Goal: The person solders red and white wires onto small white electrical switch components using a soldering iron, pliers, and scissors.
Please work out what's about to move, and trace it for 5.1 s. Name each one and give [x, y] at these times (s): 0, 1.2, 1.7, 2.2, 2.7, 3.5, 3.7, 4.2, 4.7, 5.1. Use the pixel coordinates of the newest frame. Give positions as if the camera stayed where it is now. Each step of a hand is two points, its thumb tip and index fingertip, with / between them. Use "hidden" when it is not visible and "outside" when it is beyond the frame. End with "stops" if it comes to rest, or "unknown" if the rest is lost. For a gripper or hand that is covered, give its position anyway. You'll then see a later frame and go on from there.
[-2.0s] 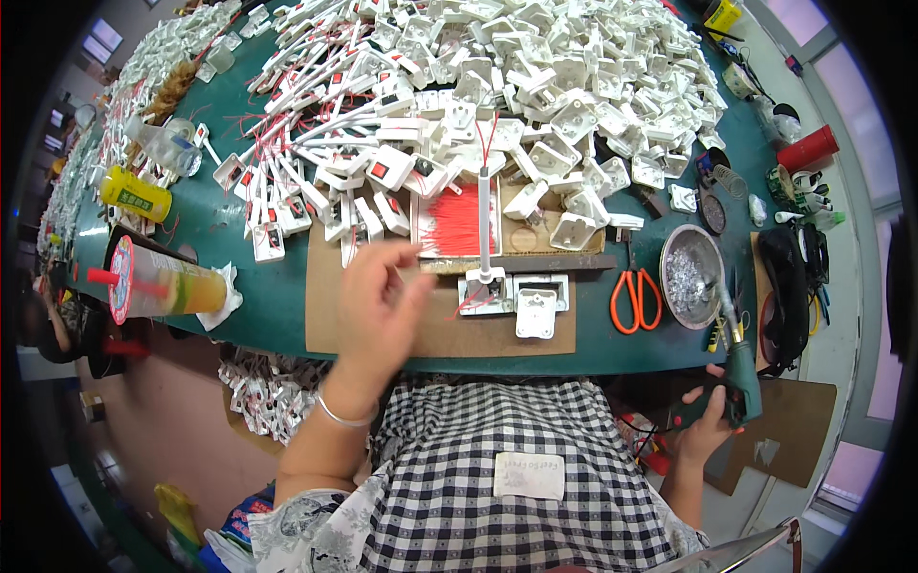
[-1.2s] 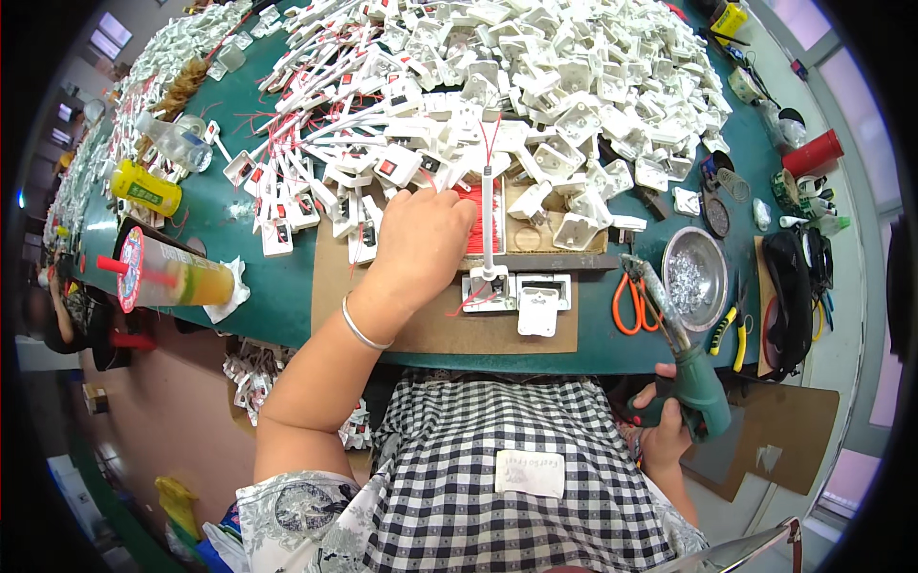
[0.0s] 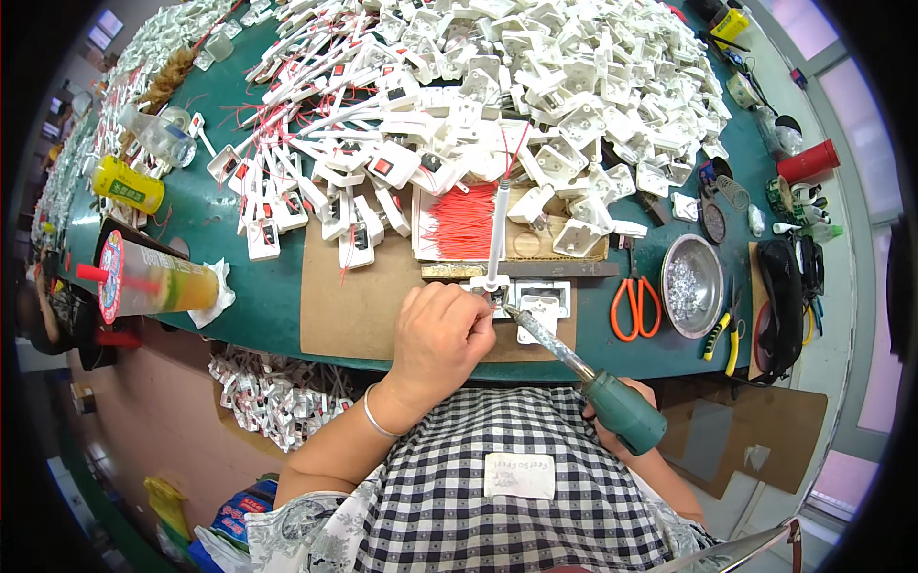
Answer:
green soldering gun: [605, 393] [612, 401] [611, 394] [621, 390] [626, 383] [634, 392] [637, 396] [631, 399] [618, 395] [616, 395]
short red wire: hidden hidden hidden hidden [478, 314] [519, 322] [520, 322] [532, 308] hidden hidden
left hand: [478, 316]/[479, 317] [478, 316]/[479, 315] [478, 315]/[479, 314] [477, 316]/[479, 314] [455, 337]/[457, 328] [508, 324]/[513, 319] [509, 325]/[514, 320] [513, 326]/[523, 320] stops
right hand: [590, 401]/[592, 396] [589, 401]/[588, 397] [583, 409]/[588, 394] [595, 407]/[593, 402] [602, 405]/[601, 385] [612, 406]/[605, 397] [615, 412]/[608, 409] [606, 421]/[610, 407] [602, 421]/[620, 396] [602, 425]/[623, 397]

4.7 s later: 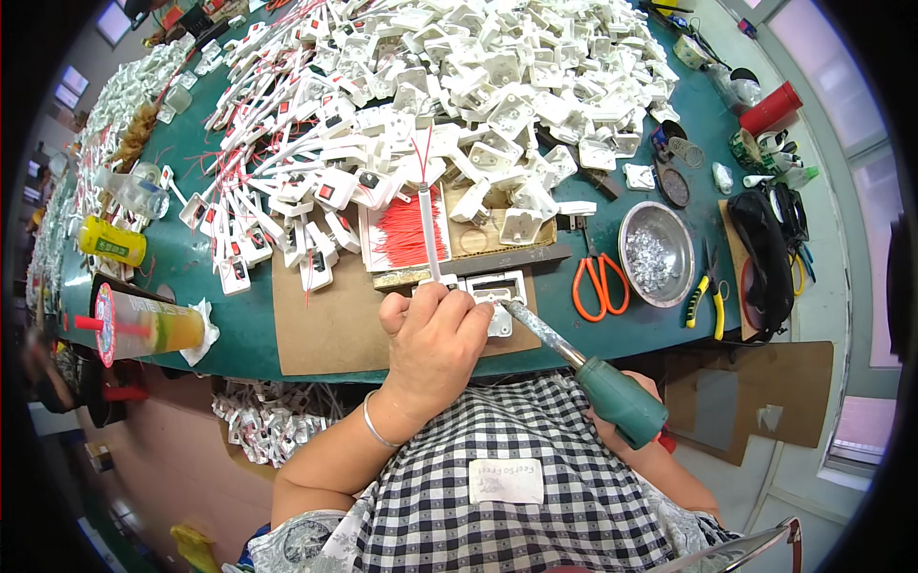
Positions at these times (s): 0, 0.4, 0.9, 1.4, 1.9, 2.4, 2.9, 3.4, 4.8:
green soldering gun: [598, 377] [594, 378] [592, 382] [605, 390] [594, 381] [717, 381] [667, 360] [658, 355] [621, 371]
left hand: [477, 325]/[483, 313] [478, 324]/[484, 315] [480, 322]/[483, 315] [480, 322]/[484, 312] [479, 320]/[487, 312] [476, 320]/[485, 311] [428, 353]/[416, 328] [408, 333]/[406, 324] [462, 331]/[473, 321]
right hand: [586, 406]/[599, 378] [587, 410]/[601, 378] [590, 407]/[590, 395] [588, 408]/[592, 396] [585, 409]/[592, 396] [680, 410]/[696, 373] [638, 395]/[661, 358] [637, 390]/[634, 354] [602, 401]/[599, 379]

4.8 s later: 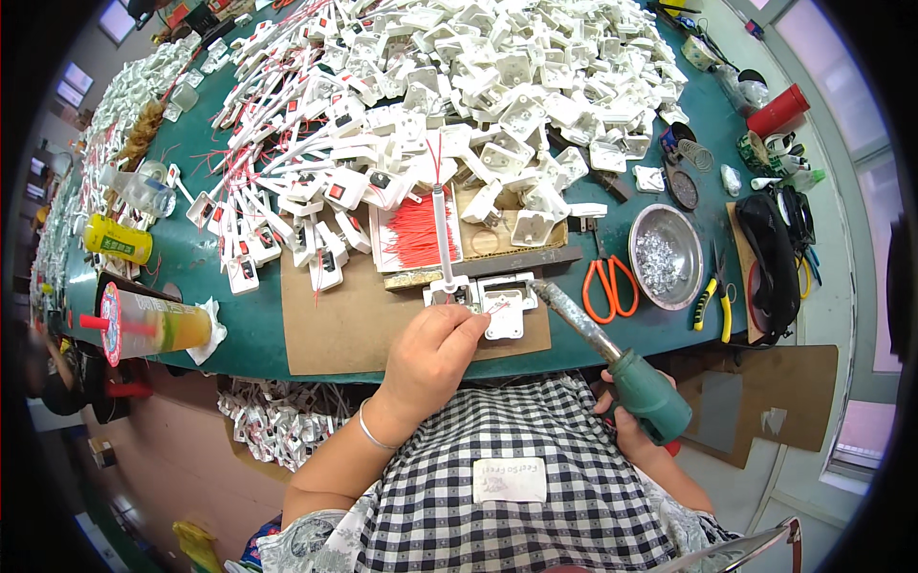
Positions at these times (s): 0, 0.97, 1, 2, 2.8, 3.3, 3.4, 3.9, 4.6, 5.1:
green soldering gun: [630, 372] [600, 378] [600, 378] [598, 376] [599, 375] [611, 375] [629, 370] [641, 363] [673, 339] [657, 300]
white switch housing with stem and red wires: [448, 278] [448, 278] [448, 278] [448, 278] [448, 278] [448, 278] [448, 278] [448, 278] [436, 279] [251, 428]
white square plastic cover: [503, 315] [503, 315] [503, 315] [503, 315] [503, 315] [503, 315] [503, 315] [503, 315] [490, 309] [281, 439]
short red wire: [496, 307] [496, 307] [496, 307] [496, 307] [496, 307] [496, 307] [496, 307] [496, 307] [478, 302] hidden
left hand: [473, 332]/[485, 322] [475, 329]/[488, 313] [475, 329]/[488, 313] [476, 328]/[489, 314] [476, 328]/[489, 314] [476, 330]/[489, 314] [476, 330]/[489, 314] [472, 334]/[468, 302] [496, 343]/[476, 283] [294, 450]/[266, 424]
right hand: [610, 402]/[608, 381] [595, 397]/[595, 389] [595, 397]/[595, 389] [596, 398]/[601, 392] [597, 398]/[601, 389] [600, 404]/[609, 382] [606, 401]/[610, 382] [625, 391]/[625, 369] [655, 378]/[650, 344] [647, 347]/[641, 312]

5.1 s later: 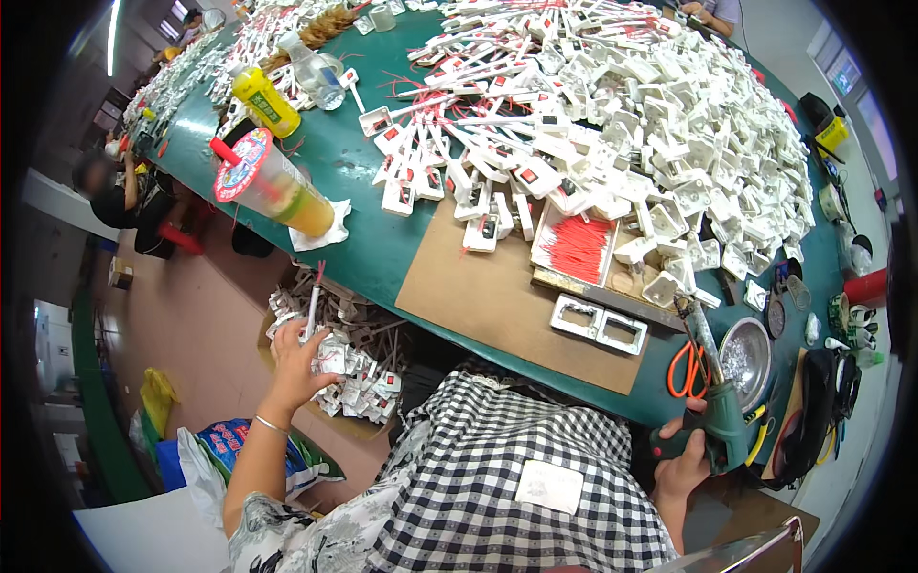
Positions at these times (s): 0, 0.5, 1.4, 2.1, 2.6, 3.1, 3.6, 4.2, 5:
green soldering gun: [721, 398] [731, 431] [733, 429] [728, 426] [729, 399] [728, 409] [732, 410] [737, 409] [734, 430]
white square plastic cover: hidden hidden [605, 262] [627, 327] [622, 334] [617, 341] [612, 348] stops
white switch housing with stem and red wires: hidden hidden hidden hidden hidden hidden [495, 122] [505, 128] [596, 293]
left hand: [336, 373]/[326, 336] [571, 200]/[582, 179] [585, 250]/[604, 229] [599, 356]/[625, 329] [599, 375]/[628, 350] [585, 376]/[627, 352] [471, 118]/[475, 116] [458, 76]/[447, 69] [605, 242]/[631, 178]
right hand: [696, 433]/[704, 403] [706, 452]/[719, 427] [711, 452]/[715, 426] [705, 452]/[712, 424] [715, 433]/[707, 412] [706, 438]/[702, 414] [714, 440]/[713, 419] [715, 436]/[717, 415] [712, 457]/[719, 431]

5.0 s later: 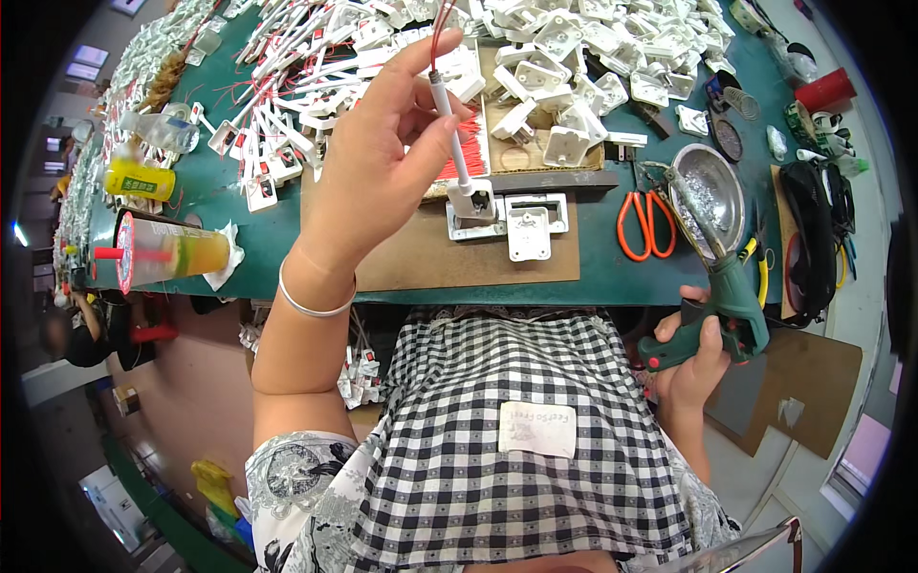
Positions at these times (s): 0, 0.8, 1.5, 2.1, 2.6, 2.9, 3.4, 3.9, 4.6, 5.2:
green soldering gun: [727, 278] [720, 269] [719, 269] [713, 265] [710, 261] [705, 261] [697, 261] [690, 258] [703, 252] [685, 277]
left hand: [447, 126]/[444, 45] [473, 144]/[479, 84] [457, 68]/[487, 77] [454, 73]/[467, 64] [450, 74]/[456, 54] [446, 79]/[454, 73] [456, 221]/[420, 133] [455, 216]/[442, 151] [482, 247]/[484, 236] [478, 251]/[474, 243]
right hand: [713, 317]/[710, 284] [706, 311]/[707, 273] [705, 310]/[706, 274] [701, 307]/[698, 273] [697, 305]/[700, 270] unknown

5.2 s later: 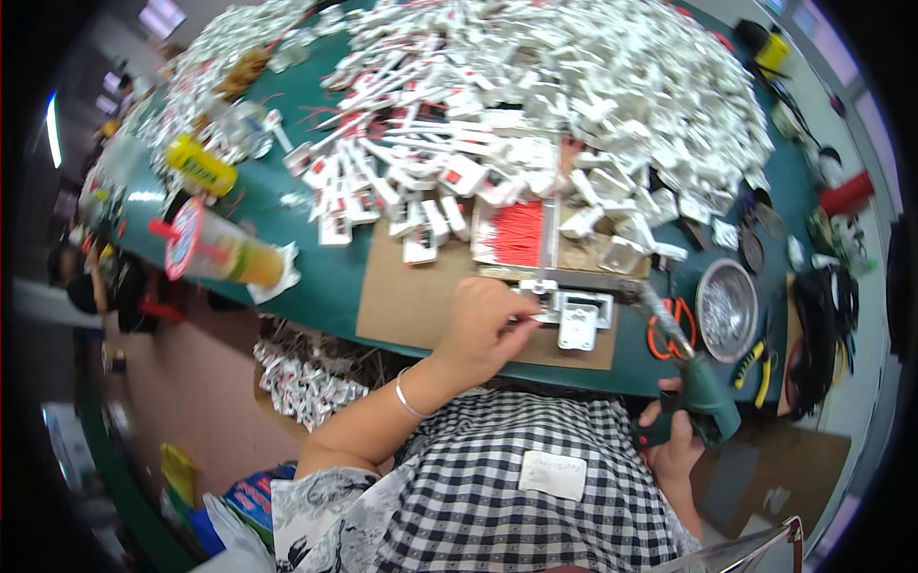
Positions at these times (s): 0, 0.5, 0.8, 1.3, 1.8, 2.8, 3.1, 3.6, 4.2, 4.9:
green soldering gun: [699, 377] [650, 412] [639, 406] [633, 399] [645, 400] [636, 397] [653, 393] [651, 394] [671, 383] [684, 389]
left hand: [531, 332]/[531, 325] [527, 329]/[535, 323] [530, 324]/[531, 320] [531, 325]/[534, 320] [531, 325]/[536, 319] [530, 324]/[539, 319] [530, 323]/[539, 317] [532, 323]/[539, 318] [499, 356]/[502, 348] [515, 239]/[512, 237]
right hand: [676, 413]/[676, 380] [627, 422]/[633, 417] [624, 415]/[627, 412] [624, 412]/[626, 409] [624, 420]/[635, 406] [628, 418]/[635, 401] [630, 424]/[640, 403] [626, 426]/[634, 409] [649, 418]/[672, 385] [663, 423]/[672, 389]

